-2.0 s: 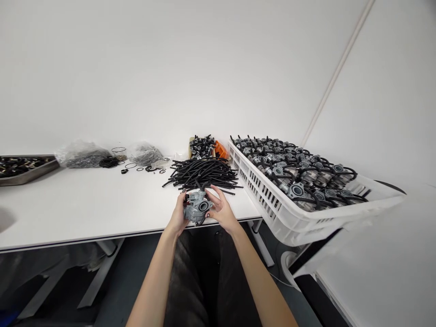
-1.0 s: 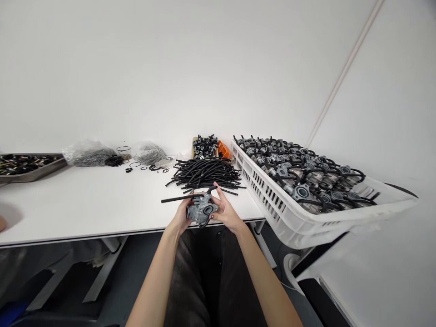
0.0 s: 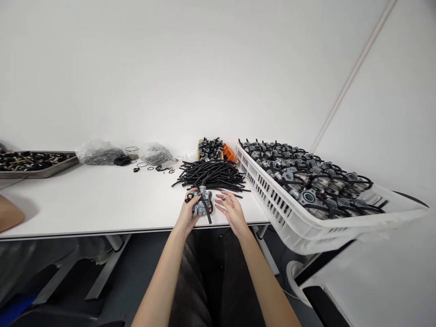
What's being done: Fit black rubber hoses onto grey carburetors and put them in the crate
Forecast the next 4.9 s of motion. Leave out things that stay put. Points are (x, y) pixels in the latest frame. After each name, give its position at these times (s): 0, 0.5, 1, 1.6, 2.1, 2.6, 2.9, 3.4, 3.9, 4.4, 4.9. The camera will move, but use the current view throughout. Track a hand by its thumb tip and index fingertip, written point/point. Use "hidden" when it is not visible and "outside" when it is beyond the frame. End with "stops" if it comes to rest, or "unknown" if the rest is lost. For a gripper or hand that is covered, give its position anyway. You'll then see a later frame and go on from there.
grey carburetor with black hoses: (200, 203) (199, 201) (202, 201) (203, 201) (203, 201) (205, 201) (204, 203) (198, 205) (199, 208) (206, 202) (387, 195)
left hand: (201, 195)/(197, 188) (202, 194)/(194, 188) (204, 194)/(197, 188) (206, 195)/(199, 188) (204, 194)/(198, 188) (206, 196)/(201, 188) (205, 195)/(201, 187) (192, 192)/(207, 193) (191, 189)/(208, 198) (197, 188)/(202, 184) (203, 193)/(207, 193)
right hand: (221, 198)/(220, 193) (210, 210)/(210, 208) (216, 207)/(215, 206) (215, 207)/(216, 206) (213, 207)/(216, 197) (210, 205)/(212, 192) (211, 203)/(213, 191) (214, 187)/(212, 180) (207, 189)/(205, 180) (204, 208)/(214, 189) (345, 200)/(434, 204)

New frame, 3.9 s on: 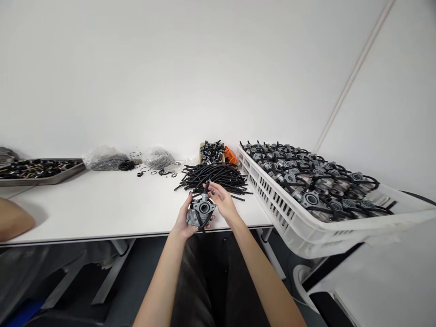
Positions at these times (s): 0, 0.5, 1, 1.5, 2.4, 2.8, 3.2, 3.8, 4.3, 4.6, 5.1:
grey carburetor with black hoses: (202, 212) (209, 206) (392, 198) (336, 197) (332, 201) (332, 201) (332, 201) hidden hidden hidden hidden
metal cap with curved black rubber sleeve: hidden hidden hidden hidden hidden hidden hidden hidden (212, 140) (217, 133) (192, 153)
left hand: (193, 193)/(210, 202) (198, 192)/(204, 188) (205, 197)/(209, 197) (213, 204)/(215, 203) (202, 202)/(195, 219) (191, 192)/(185, 211) (195, 165)/(188, 180) (199, 179)/(197, 187) (201, 181)/(199, 189) (200, 180)/(198, 186) (198, 177)/(198, 175)
right hand: (209, 193)/(207, 184) (207, 212)/(216, 193) (347, 203)/outside (341, 205)/(333, 184) (286, 257)/(287, 279) (237, 195)/(242, 213) (238, 159)/(241, 172) (221, 141)/(224, 148) (217, 146)/(215, 145) (217, 135)/(217, 135) (198, 166)/(193, 165)

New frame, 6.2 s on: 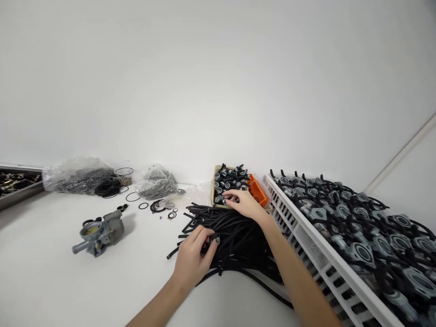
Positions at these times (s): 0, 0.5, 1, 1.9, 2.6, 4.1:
grey carburetor: (104, 233) (104, 233) (104, 233) (104, 233) (102, 233) outside
metal cap with curved black rubber sleeve: (212, 240) (213, 240) (211, 238) (189, 289) (196, 285) (196, 285)
metal cap with curved black rubber sleeve: hidden (237, 195) (244, 182) (295, 170) (305, 164) (271, 180)
left hand: (213, 239)/(215, 239) (213, 240)/(215, 241) (209, 235)/(210, 238) (180, 280)/(192, 270) (105, 243)/(82, 226) outside/(217, 306)
right hand: (228, 199)/(223, 194) (237, 195)/(237, 198) (242, 178)/(248, 184) (296, 169)/(296, 164) (312, 160)/(313, 157) (276, 173)/(272, 168)

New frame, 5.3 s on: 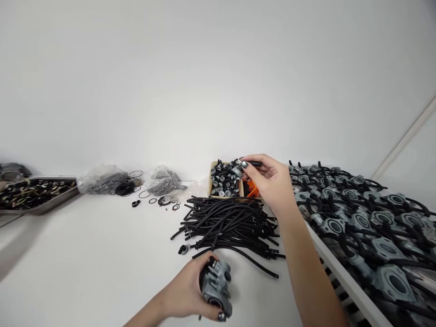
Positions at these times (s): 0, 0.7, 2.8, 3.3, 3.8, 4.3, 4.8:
grey carburetor: (215, 285) (222, 176) hidden (212, 195) (217, 201) (219, 207) (218, 207)
metal cap with curved black rubber sleeve: (242, 168) (255, 160) (241, 167) (243, 168) (244, 169) (247, 168) (252, 163)
left hand: outside/(221, 271) (240, 189)/(223, 159) unknown
right hand: (243, 165)/(241, 161) (259, 153)/(259, 152) (242, 166)/(238, 163) (243, 173)/(239, 158) (245, 172)/(241, 163) (249, 170)/(242, 161) (258, 166)/(246, 159)

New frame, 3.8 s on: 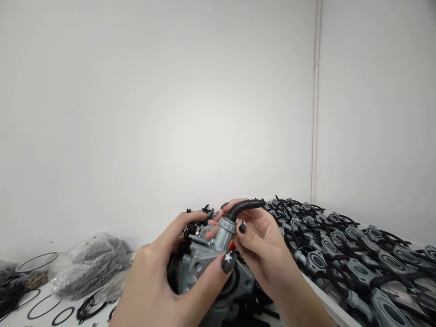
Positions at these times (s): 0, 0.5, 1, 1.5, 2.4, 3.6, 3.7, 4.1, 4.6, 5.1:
grey carburetor: (210, 274) (213, 283) (215, 284) (215, 284) (213, 282) stops
metal cap with curved black rubber sleeve: (232, 216) (236, 215) (240, 208) (236, 211) stops
left hand: (222, 240)/(208, 216) (215, 238)/(207, 222) (222, 228)/(229, 223) (224, 225)/(229, 223) (218, 223)/(227, 223) (218, 226)/(224, 225) (219, 227)/(225, 223) (218, 226)/(223, 226) (219, 226)/(225, 220) (217, 222)/(227, 220)
right hand: (234, 220)/(227, 210) (239, 217)/(229, 207) (248, 211)/(232, 204) (239, 215)/(229, 206) (235, 218)/(226, 206) (236, 217)/(230, 207) (237, 217)/(229, 207) (236, 220)/(228, 210) (235, 219)/(229, 212) (242, 215)/(219, 214)

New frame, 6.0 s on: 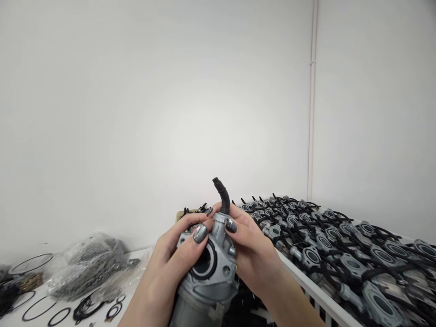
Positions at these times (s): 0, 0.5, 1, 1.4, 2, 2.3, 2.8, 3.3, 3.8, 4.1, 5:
left hand: (211, 219)/(215, 216) (210, 218)/(212, 222) (210, 216)/(214, 216) (210, 218)/(214, 213) (212, 224)/(213, 214) (213, 223)/(211, 214) (212, 219)/(214, 212) (215, 224)/(209, 211) (206, 220)/(212, 218) (207, 222)/(208, 221) (208, 225)/(209, 211)
right hand: (224, 222)/(215, 214) (228, 207)/(213, 213) (227, 214)/(217, 215) (224, 214)/(225, 222) (220, 217)/(214, 211) (224, 214)/(210, 213) (231, 213)/(209, 211) (223, 217)/(209, 211) (229, 206)/(203, 207) (223, 217)/(200, 208) (224, 220)/(204, 216)

